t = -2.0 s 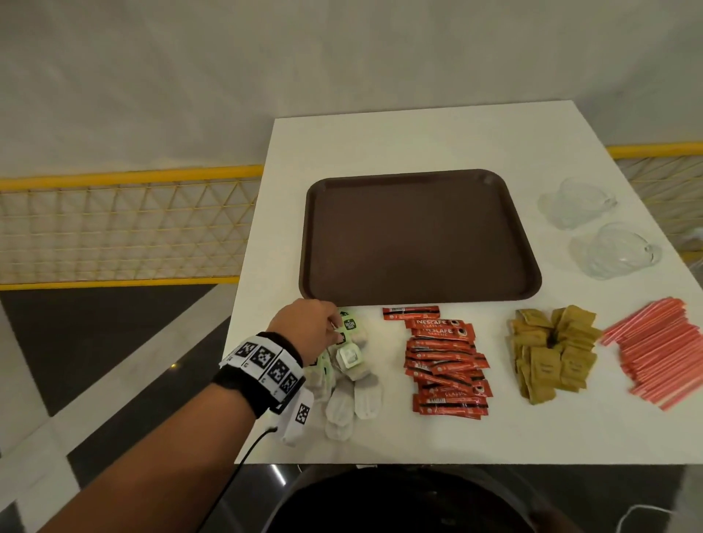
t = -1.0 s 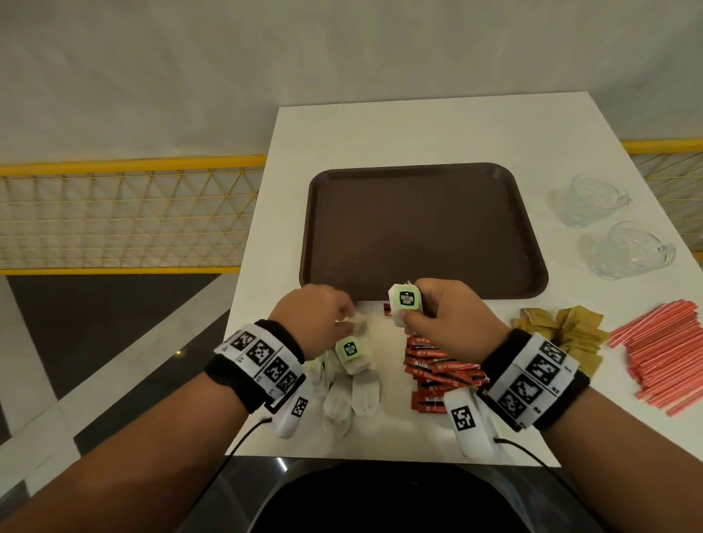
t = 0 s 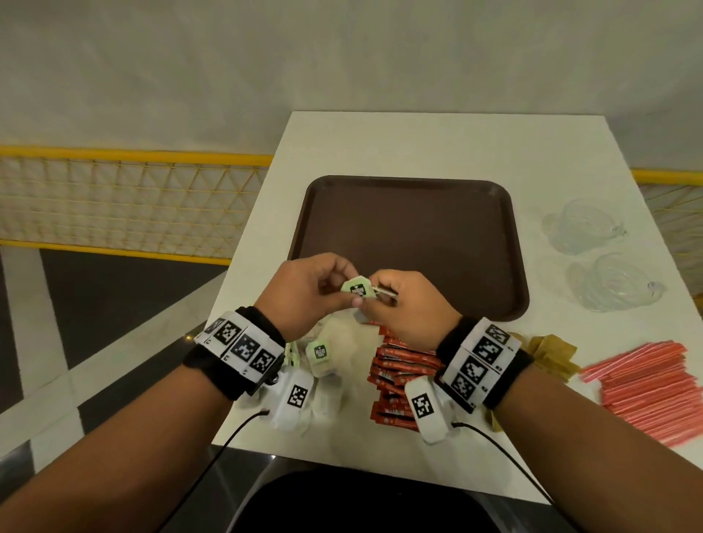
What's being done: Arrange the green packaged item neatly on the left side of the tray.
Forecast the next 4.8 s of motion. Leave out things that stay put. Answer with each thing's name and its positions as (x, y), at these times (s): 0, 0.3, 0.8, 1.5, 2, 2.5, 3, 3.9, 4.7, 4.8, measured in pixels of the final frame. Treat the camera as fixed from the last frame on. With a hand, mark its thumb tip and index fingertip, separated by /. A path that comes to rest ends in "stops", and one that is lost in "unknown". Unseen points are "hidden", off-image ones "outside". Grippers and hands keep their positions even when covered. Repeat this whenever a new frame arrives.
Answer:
green-tagged tea bag: (386, 293) (372, 257) (377, 252) (363, 238) (325, 194) (320, 204) (318, 197) stops
green-tagged tea bag: (358, 290) (342, 240) (324, 196) hidden hidden (326, 188) stops
green-tagged tea bag: hidden (302, 327) (302, 327) (302, 327) (302, 327) (302, 327) (302, 327) (328, 273) (317, 212) (317, 212)
green-tagged tea bag: (321, 357) (321, 357) (321, 357) (321, 357) (321, 357) (321, 357) (321, 356) (354, 285) (377, 250) (377, 251)
left hand: (361, 302)/(356, 282) (338, 256)/(330, 237) (320, 200)/(321, 195) (341, 200)/(338, 210) (319, 197)/(315, 197) (318, 204)/(306, 197) (308, 307)/(297, 307) (333, 282)/(330, 266) (319, 216)/(310, 205) (317, 214)/(308, 201)
right hand: (358, 302)/(364, 300) (349, 256)/(351, 251) (372, 254)/(369, 254) (365, 233)/(365, 229) (351, 257)/(353, 248) (328, 326)/(327, 318) (317, 353)/(321, 339) (334, 287)/(336, 288) (373, 255)/(376, 257) (373, 256)/(376, 260)

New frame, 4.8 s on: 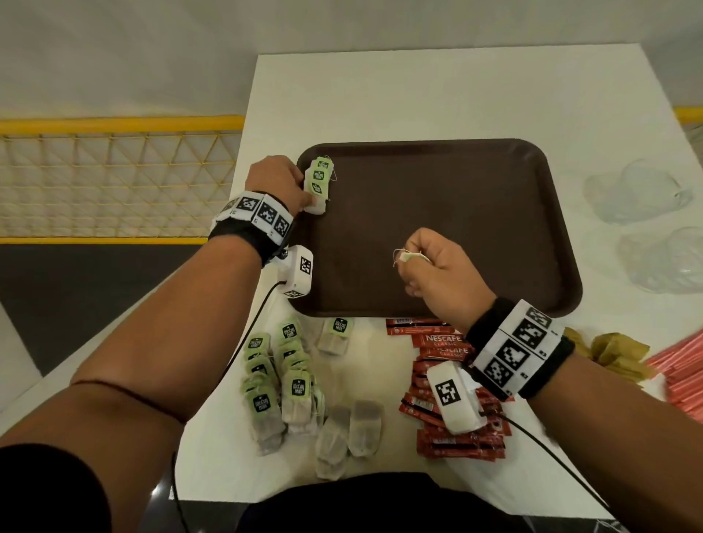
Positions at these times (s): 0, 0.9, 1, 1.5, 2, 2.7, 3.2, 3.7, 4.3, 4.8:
green-tagged tea bag: (413, 257) (408, 254) (402, 248) (313, 200) (312, 213) stops
green-tagged tea bag: (289, 333) (289, 333) (289, 333) (289, 333) (289, 333) (293, 362) (305, 351) (337, 305) (315, 229) (311, 231)
green-tagged tea bag: (335, 334) (335, 334) (335, 334) (335, 334) (338, 341) (356, 370) (364, 346) (370, 306) (376, 274) (364, 273)
left hand: (315, 199)/(301, 182) (356, 171)/(346, 175) (381, 213)/(377, 205) (306, 192)/(307, 186) (308, 200)/(303, 193) (299, 402)/(307, 363) (314, 363)/(315, 350) (344, 305)/(351, 299) (310, 236)/(301, 216) (316, 217)/(303, 206)
right hand: (403, 259)/(411, 267) (399, 255)/(400, 255) (393, 250)/(393, 249) (350, 313)/(345, 301) (341, 343)/(332, 338) (357, 373)/(359, 347) (357, 362)/(356, 343) (348, 319)/(346, 306) (361, 282)/(367, 254) (357, 274)/(357, 267)

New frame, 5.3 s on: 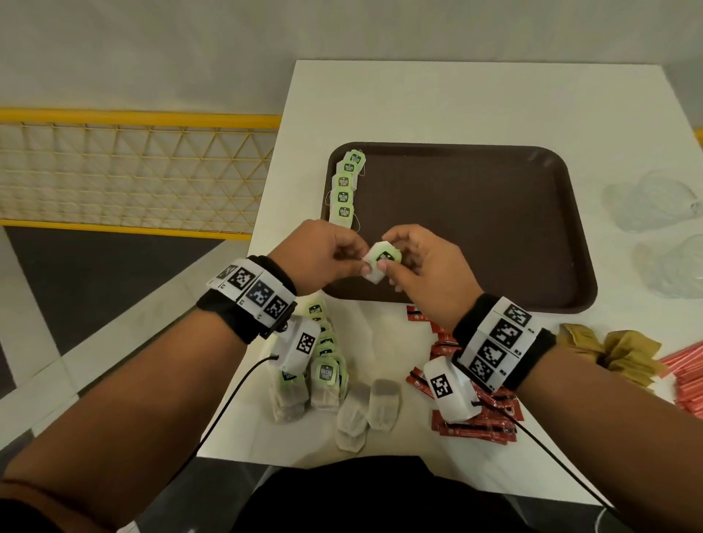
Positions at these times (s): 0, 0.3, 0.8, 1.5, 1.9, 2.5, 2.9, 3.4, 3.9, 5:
green-tagged tea bag: (380, 260) (340, 237) (342, 233) stops
green-tagged tea bag: (353, 412) (353, 412) (353, 412) (379, 377) (390, 325) (368, 266) (337, 246) hidden hidden (338, 239)
green-tagged tea bag: (383, 404) (383, 404) (386, 392) (401, 338) (420, 312) (406, 273) (397, 274) (378, 272) (336, 253) (334, 259)
left hand: (368, 270)/(369, 261) (336, 245)/(323, 233) (338, 240)/(325, 229) (381, 400)/(373, 364) (384, 322)/(384, 318) (362, 265)/(353, 270) (336, 241)/(326, 242) (376, 253)/(371, 243) (334, 240)/(327, 239) (329, 343)/(330, 324)
right hand: (381, 264)/(382, 243) (373, 376)/(364, 359) (387, 387)/(385, 381) (412, 321)/(401, 330) (413, 324)/(407, 311) (386, 283)/(388, 264) (391, 283)/(393, 279) (372, 275)/(376, 274) (335, 334)/(351, 318) (355, 347)/(356, 337)

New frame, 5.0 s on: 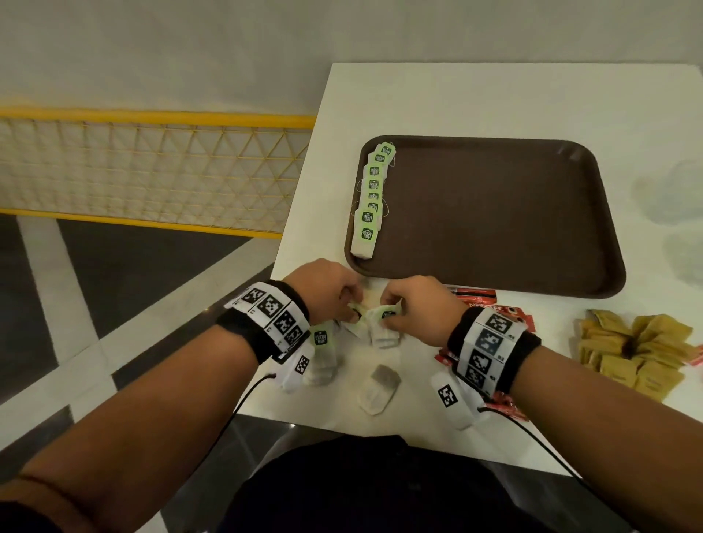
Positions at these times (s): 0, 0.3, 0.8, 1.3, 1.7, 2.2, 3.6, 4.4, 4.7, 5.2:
green-tagged tea bag: (356, 319) (370, 318) (404, 264) (408, 170) (397, 149) (399, 158) (400, 147) stops
green-tagged tea bag: (383, 324) (405, 298) (426, 274) (479, 229) (495, 238) (480, 227) (395, 166) hidden hidden hidden
green-tagged tea bag: hidden hidden hidden hidden hidden hidden (476, 211) (436, 148) (404, 173) (406, 164)
green-tagged tea bag: hidden hidden hidden hidden hidden hidden (502, 218) (488, 207) (479, 214) (467, 215)
left hand: (357, 316)/(358, 300) (362, 316)/(361, 308) (408, 272)/(415, 254) (409, 175)/(403, 160) (403, 150)/(395, 137) (405, 160)/(393, 154) (395, 158)/(389, 149) (428, 144)/(426, 142) (404, 165)/(399, 159) (430, 147)/(420, 147)
right hand: (382, 320)/(383, 311) (395, 310)/(404, 307) (401, 285)/(412, 288) (467, 237)/(465, 225) (488, 236)/(484, 235) (471, 222)/(466, 224) (468, 227)/(469, 218) (462, 210)/(465, 205) (472, 213)/(471, 215) (465, 209)/(466, 208)

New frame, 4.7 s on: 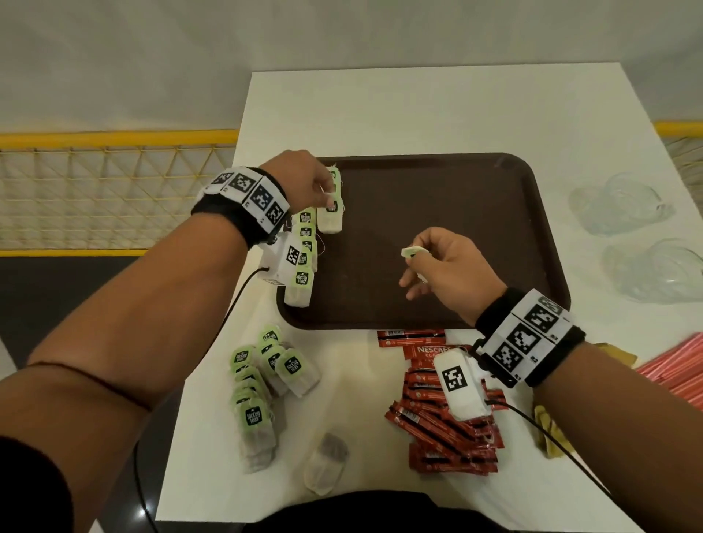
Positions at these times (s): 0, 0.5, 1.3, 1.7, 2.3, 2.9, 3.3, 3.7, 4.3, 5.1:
green-tagged tea bag: (415, 256) (403, 259) (331, 189) (333, 223) stops
green-tagged tea bag: hidden hidden hidden hidden hidden (279, 362) (309, 327) (345, 284) (332, 239) hidden
green-tagged tea bag: (297, 371) (297, 371) (297, 371) (297, 371) (297, 371) (303, 366) (350, 317) (374, 287) (399, 287) (398, 271)
left hand: (333, 197)/(328, 190) (359, 178)/(349, 176) (327, 188)/(327, 179) (328, 219)/(323, 209) (297, 316)/(294, 305) (278, 367)/(277, 345) (305, 326)/(297, 322) (341, 280)/(337, 275) (334, 227)/(323, 209) (399, 271)/(396, 261)
right hand: (408, 255)/(408, 258) (400, 252)/(401, 251) (379, 262)/(383, 237) (380, 305)/(380, 297) (315, 381)/(317, 357) (308, 374)/(306, 360) (353, 322)/(351, 318) (352, 298)/(354, 298) (388, 293)/(387, 292) (386, 268)/(390, 270)

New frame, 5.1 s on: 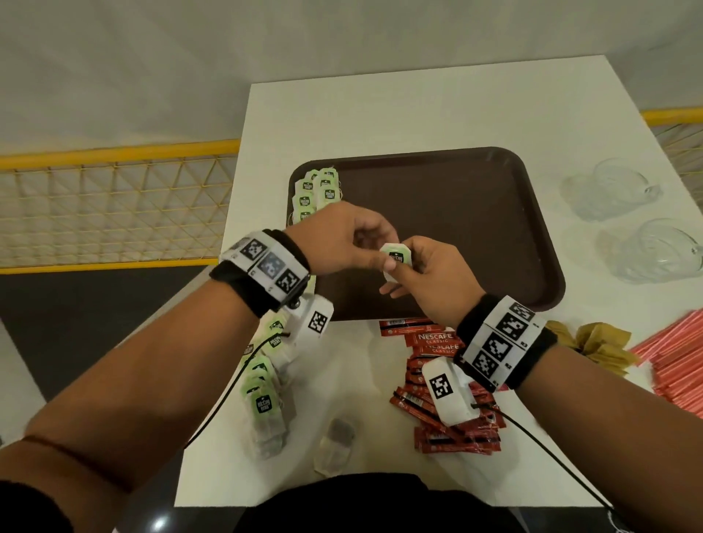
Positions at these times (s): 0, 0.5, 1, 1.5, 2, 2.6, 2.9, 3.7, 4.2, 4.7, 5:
green-tagged tea bag: (395, 260) (329, 253) (327, 246) stops
green-tagged tea bag: (279, 345) (279, 345) (279, 349) (278, 352) (291, 332) (327, 271) (328, 266) (317, 268) stops
green-tagged tea bag: (335, 446) (335, 446) (335, 446) (329, 446) (343, 356) (387, 313) (382, 312) (329, 253) (324, 284) stops
green-tagged tea bag: hidden hidden hidden hidden hidden hidden hidden (240, 361) (240, 361) (263, 342) (269, 347)
left hand: (396, 259)/(393, 251) (331, 243)/(327, 236) (316, 237)/(306, 231) (286, 362)/(271, 332) (293, 338)/(282, 317) (327, 267)/(325, 257) (332, 262)/(323, 242) (331, 249)/(327, 240) (325, 271)/(312, 258) (256, 353)/(236, 338) (259, 356)/(241, 333)
right hand: (384, 258)/(388, 260) (374, 298)/(376, 294) (337, 392)/(336, 370) (330, 441)/(319, 425) (349, 356)/(317, 344) (375, 328)/(382, 307) (373, 320)/(376, 317) (350, 293)/(345, 283) (342, 345)/(341, 335) (273, 342)/(269, 318) (287, 339)/(284, 330)

